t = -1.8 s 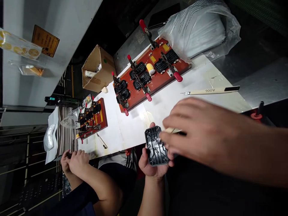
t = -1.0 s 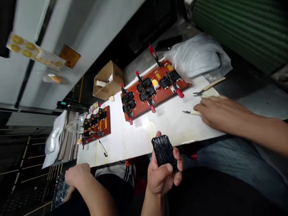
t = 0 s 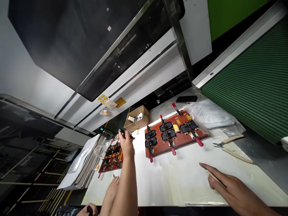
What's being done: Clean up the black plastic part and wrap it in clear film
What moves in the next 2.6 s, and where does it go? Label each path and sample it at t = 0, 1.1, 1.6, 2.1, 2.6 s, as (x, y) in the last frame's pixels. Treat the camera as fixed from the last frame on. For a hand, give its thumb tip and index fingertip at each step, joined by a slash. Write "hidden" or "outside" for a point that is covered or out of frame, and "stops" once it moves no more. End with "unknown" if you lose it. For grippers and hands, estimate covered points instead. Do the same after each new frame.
black plastic part: (126, 134) (202, 210) (206, 210) (205, 210) outside
cream-handled craft knife: (216, 178) outside outside outside (221, 214)
left hand: (134, 135)/(131, 133) outside/(200, 196) outside/(205, 196) outside/(204, 197) outside/(204, 197)
right hand: (211, 179)/(201, 166) outside/(204, 213) outside outside outside/(210, 208)

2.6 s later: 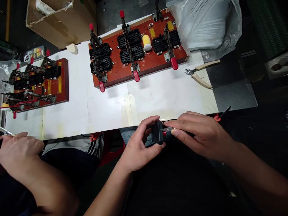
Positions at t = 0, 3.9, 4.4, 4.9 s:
black plastic part: (158, 132) (138, 135) (129, 115) (140, 127)
cream-handled craft knife: (173, 130) (181, 114) (176, 120) (171, 127)
left hand: (164, 143)/(159, 118) (93, 135)/(111, 88) (108, 115)/(115, 106) (158, 137)/(145, 112)
right hand: (175, 133)/(164, 126) (164, 104)/(156, 105) unknown

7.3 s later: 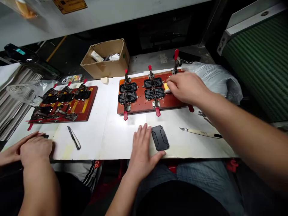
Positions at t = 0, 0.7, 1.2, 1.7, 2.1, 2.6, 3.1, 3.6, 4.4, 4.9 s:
yellow and white sponge: (167, 88) (169, 135) (167, 132) (168, 124) (166, 130) (166, 132) (169, 141) (167, 140) (166, 131) (175, 146)
left hand: (160, 149)/(149, 128) (166, 150)/(158, 131) stops
right hand: (169, 86)/(168, 86) (168, 140)/(161, 132) (165, 136)/(160, 127) (163, 132)/(162, 127) (161, 132)/(162, 128) (162, 134)/(162, 130) (165, 140)/(164, 137) (170, 143)/(165, 142) (170, 136)/(165, 134) (174, 139)/(169, 138)

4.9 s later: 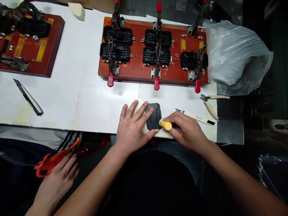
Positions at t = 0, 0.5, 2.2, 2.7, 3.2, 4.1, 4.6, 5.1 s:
black plastic part: (153, 116) (152, 114) (153, 117) (167, 124) (112, 163) (144, 163) (168, 163) (147, 123)
yellow and white sponge: (166, 125) (161, 119) (175, 54) stops
red air blow gun: hidden hidden hidden (195, 136) (192, 173) (205, 160) (202, 143) (217, 147)
left hand: (155, 128)/(152, 108) (155, 128)/(152, 108) (151, 127)/(151, 105) (168, 135)/(167, 103) (118, 168)/(106, 147) unknown
right hand: (167, 119)/(162, 116) (167, 123)/(161, 122) (215, 98)/(204, 88) (205, 139)/(204, 133) (193, 179)/(188, 160) (221, 167)/(218, 152) (204, 143)/(205, 140) (232, 155)/(234, 151)

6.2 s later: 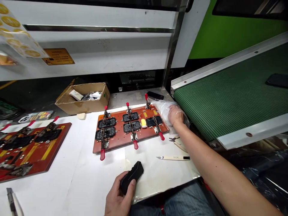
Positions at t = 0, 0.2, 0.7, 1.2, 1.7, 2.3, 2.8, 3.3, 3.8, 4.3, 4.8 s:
black plastic part: (132, 177) (133, 178) (152, 197) (161, 194) (159, 204) outside outside (148, 209) (144, 208) (147, 199) (164, 199)
small clear film sleeve: hidden hidden (165, 171) (169, 177) (169, 182) (159, 202) (152, 204) (151, 193) (161, 203) (157, 197) (167, 189)
left hand: (135, 180)/(129, 175) (135, 180)/(132, 178) (147, 194)/(147, 191) (158, 194)/(156, 190) (154, 202)/(151, 202) outside outside (143, 206)/(144, 198) (139, 206)/(141, 196) (146, 198)/(144, 193) unknown
right hand: (171, 109)/(170, 109) (169, 109)/(169, 111) (173, 162)/(167, 164) (177, 181)/(173, 182) (177, 183)/(175, 187) (162, 210)/(167, 213) outside (169, 209)/(168, 213) (170, 206)/(170, 209) outside (169, 215)/outside

